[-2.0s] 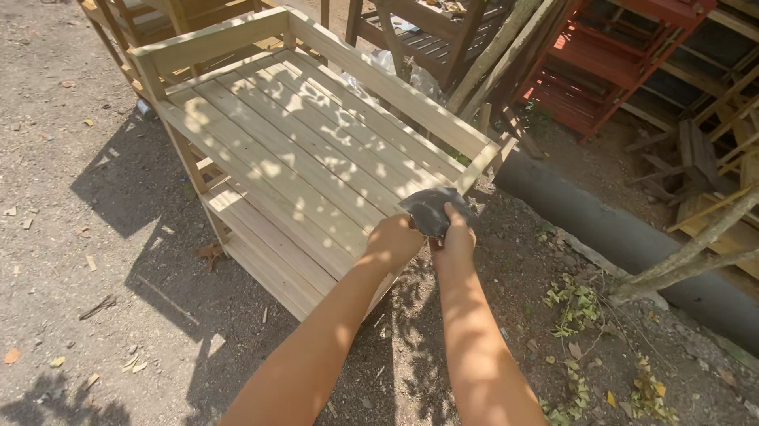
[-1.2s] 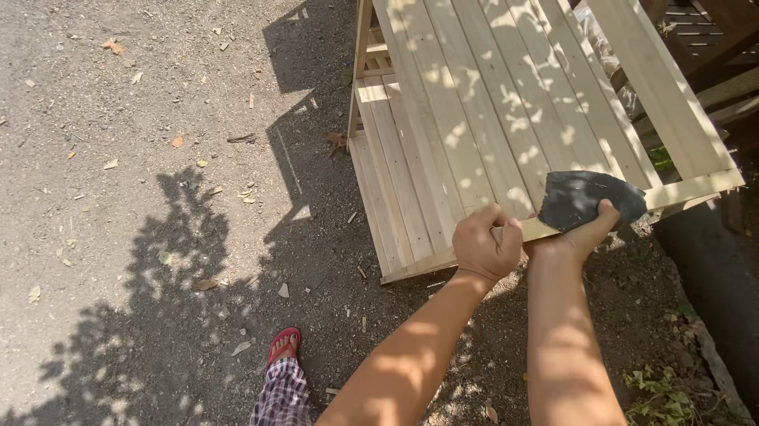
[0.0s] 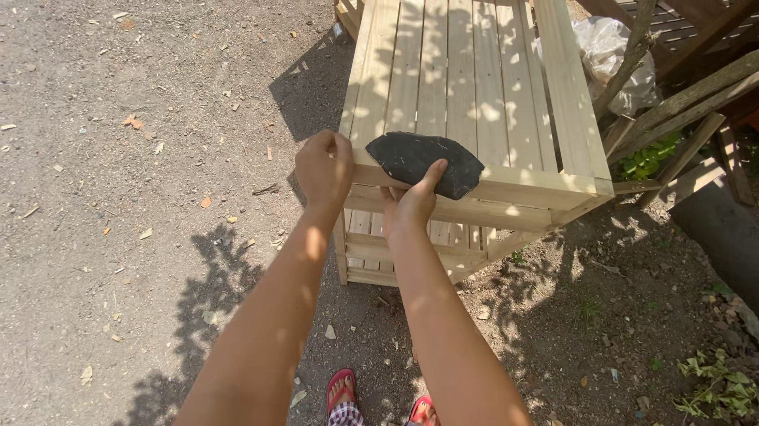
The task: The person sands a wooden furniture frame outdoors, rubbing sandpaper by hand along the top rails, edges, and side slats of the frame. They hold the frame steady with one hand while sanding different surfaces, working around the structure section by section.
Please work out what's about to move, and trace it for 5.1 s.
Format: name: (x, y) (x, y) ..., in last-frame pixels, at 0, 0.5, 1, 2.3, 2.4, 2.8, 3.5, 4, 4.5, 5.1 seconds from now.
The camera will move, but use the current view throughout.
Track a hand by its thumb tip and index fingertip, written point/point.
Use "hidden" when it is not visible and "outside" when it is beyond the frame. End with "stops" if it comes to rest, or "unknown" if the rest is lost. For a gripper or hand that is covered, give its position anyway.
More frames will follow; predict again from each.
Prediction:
folded sandpaper sheet, black with tan backing: (423, 163) (499, 175) (525, 183) (472, 165) (506, 181) (383, 162) (504, 205) (471, 175) (407, 176) (360, 167)
left hand: (341, 125)/(344, 136) (364, 170)/(372, 127) (345, 172)/(361, 129) (324, 157)/(328, 158) (320, 157)/(328, 156) (322, 165)/(325, 154) (311, 160)/(339, 167) (305, 154)/(336, 161) (305, 152)/(342, 161) (328, 148)/(353, 163)
right hand: (455, 149)/(426, 151) (458, 172)/(501, 128) (494, 199)/(525, 158) (437, 165)/(464, 146) (469, 169)/(516, 162) (361, 173)/(352, 150) (461, 186)/(506, 176) (438, 181)/(460, 158) (380, 185)/(381, 167) (341, 173)/(332, 152)

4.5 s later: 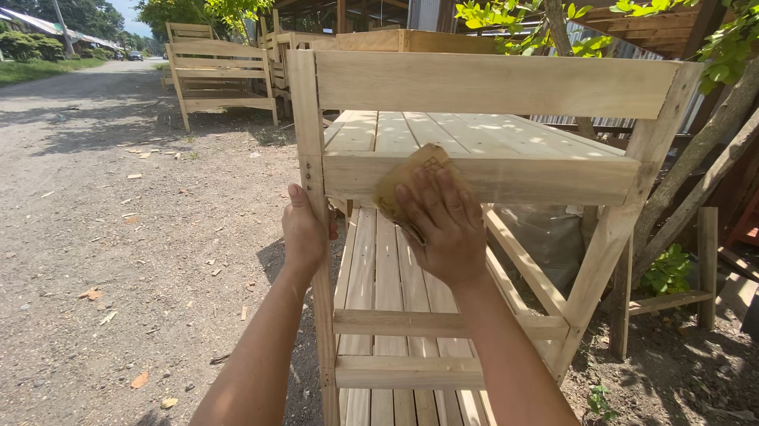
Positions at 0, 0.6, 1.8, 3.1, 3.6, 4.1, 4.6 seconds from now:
folded sandpaper sheet, black with tan backing: (425, 189) (361, 191) (341, 201) (364, 183) (589, 179) (526, 171) (624, 194)
left hand: (290, 173)/(338, 207) (320, 184)/(351, 201) (324, 189)/(345, 177) (289, 182)/(332, 217) (294, 182)/(314, 203) (345, 197)/(321, 154) (472, 191)/(476, 152)
right hand: (390, 216)/(389, 175) (337, 211)/(325, 167) (320, 210)/(301, 166) (316, 241)/(353, 159) (491, 203)/(560, 144) (482, 187)/(518, 160) (562, 207)/(586, 169)

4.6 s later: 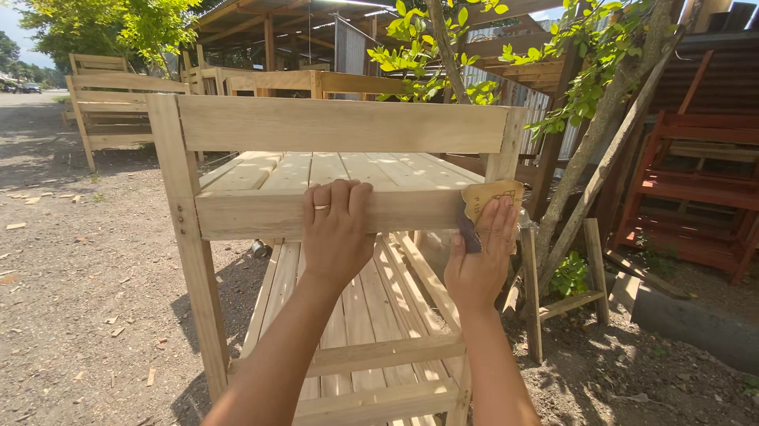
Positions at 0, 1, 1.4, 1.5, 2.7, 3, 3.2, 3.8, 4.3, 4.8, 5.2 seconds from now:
folded sandpaper sheet, black with tan backing: (489, 213) (486, 277) (498, 214) (494, 220) (504, 133) (488, 233) (508, 175) (525, 179) (460, 218) (495, 218) (507, 198)
left hand: (370, 219)/(366, 183) (418, 226)/(409, 188) (411, 225)/(407, 188) (411, 227)/(406, 190) (417, 208)/(406, 185) (417, 213)/(406, 181) (418, 215)/(407, 181) (414, 222)/(411, 187) (411, 200)/(412, 183) (400, 216)/(409, 182) (395, 217)/(407, 190)
right hand: (447, 228)/(458, 194) (491, 278)/(519, 243) (464, 234)/(506, 200) (459, 237)/(505, 200) (467, 175)/(512, 126) (463, 256)/(504, 212) (491, 195)/(524, 162) (496, 197)/(490, 197) (433, 231)/(473, 186) (452, 243)/(495, 202) (487, 225)/(498, 174)

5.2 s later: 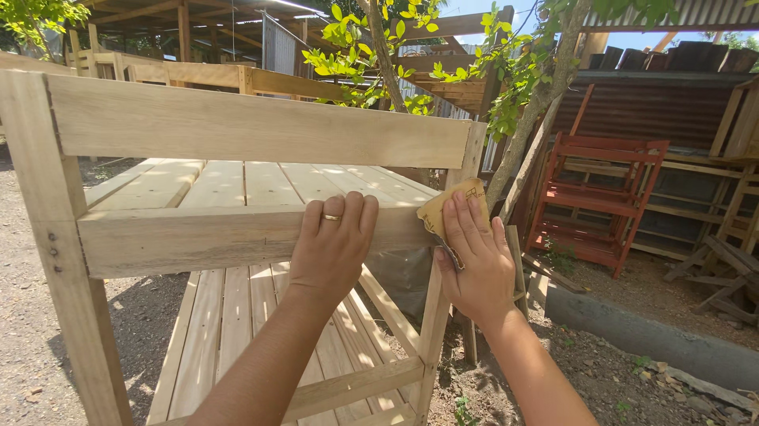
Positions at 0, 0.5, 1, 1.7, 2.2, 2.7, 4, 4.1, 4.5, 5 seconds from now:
folded sandpaper sheet, black with tan backing: (454, 217) (429, 191) (435, 194) (437, 194) (418, 191) (436, 198) (331, 209) (205, 214) (22, 278) (67, 232)
left hand: (346, 234)/(359, 207) (347, 234)/(359, 206) (352, 232)/(362, 201) (353, 229)/(360, 200) (350, 223)/(359, 196) (346, 220)/(357, 194) (204, 285)/(157, 227) (150, 282)/(105, 229) (15, 255)/outside (93, 247)/(59, 205)
right hand: (436, 241)/(447, 193) (443, 225)/(440, 191) (450, 213)/(436, 193) (450, 211)/(439, 195) (450, 219)/(436, 199) (462, 230)/(440, 204) (279, 246)/(323, 198) (165, 265)/(193, 194) (79, 265)/(74, 262) (238, 220)/(246, 197)

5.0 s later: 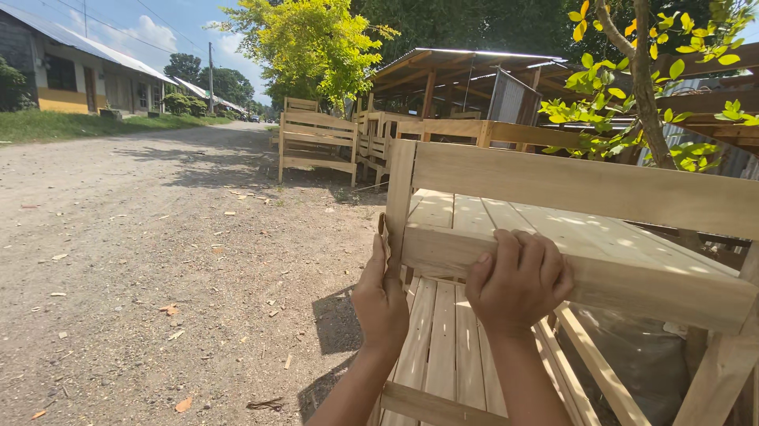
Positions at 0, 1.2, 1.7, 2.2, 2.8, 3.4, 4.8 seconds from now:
folded sandpaper sheet, black with tan backing: (383, 237) (379, 191) (383, 205) (393, 197) (398, 253) (389, 253) (475, 248)
left hand: (394, 250)/(382, 219) (409, 224)/(417, 181) (432, 241)/(418, 235) (424, 243)/(424, 242) (449, 283)/(459, 242) (434, 270)/(442, 233) (518, 275)/(531, 238)
right hand: (488, 252)/(498, 234) (482, 250)/(495, 230) (483, 251)/(496, 230) (486, 251)/(498, 228) (640, 304)/(667, 266) (649, 305)/(671, 263) (641, 300)/(671, 253)

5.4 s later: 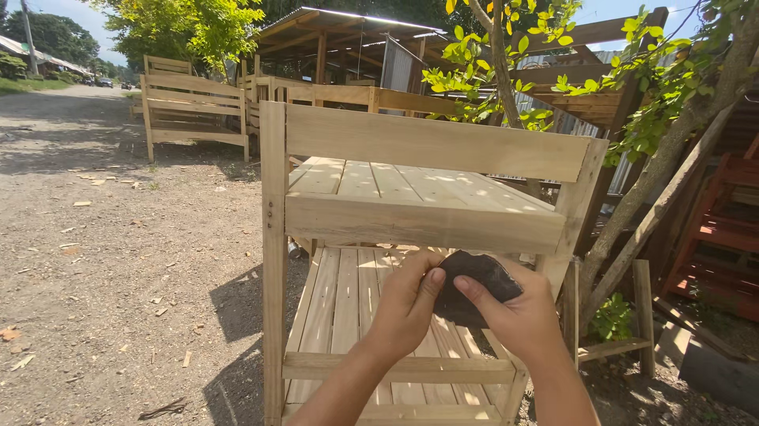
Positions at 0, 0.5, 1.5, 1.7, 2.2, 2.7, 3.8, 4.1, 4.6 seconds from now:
folded sandpaper sheet, black with tan backing: (473, 288) (356, 226) (343, 248) (506, 238) (555, 250) (536, 251) (453, 247) (435, 234) (449, 247)
left hand: (441, 268)/(448, 266) (295, 210)/(279, 197) (277, 219)/(299, 227) (284, 225)/(299, 215) (375, 256)/(350, 201) (370, 247)/(345, 191) (364, 249)/(340, 198) stops
right hand: (467, 282)/(479, 252) (325, 248)/(332, 210) (331, 276)/(341, 238) (467, 261)/(484, 223) (491, 250)/(523, 217) (471, 250)/(498, 215) (404, 272)/(394, 234) (405, 268)/(395, 231) (401, 266)/(393, 227)

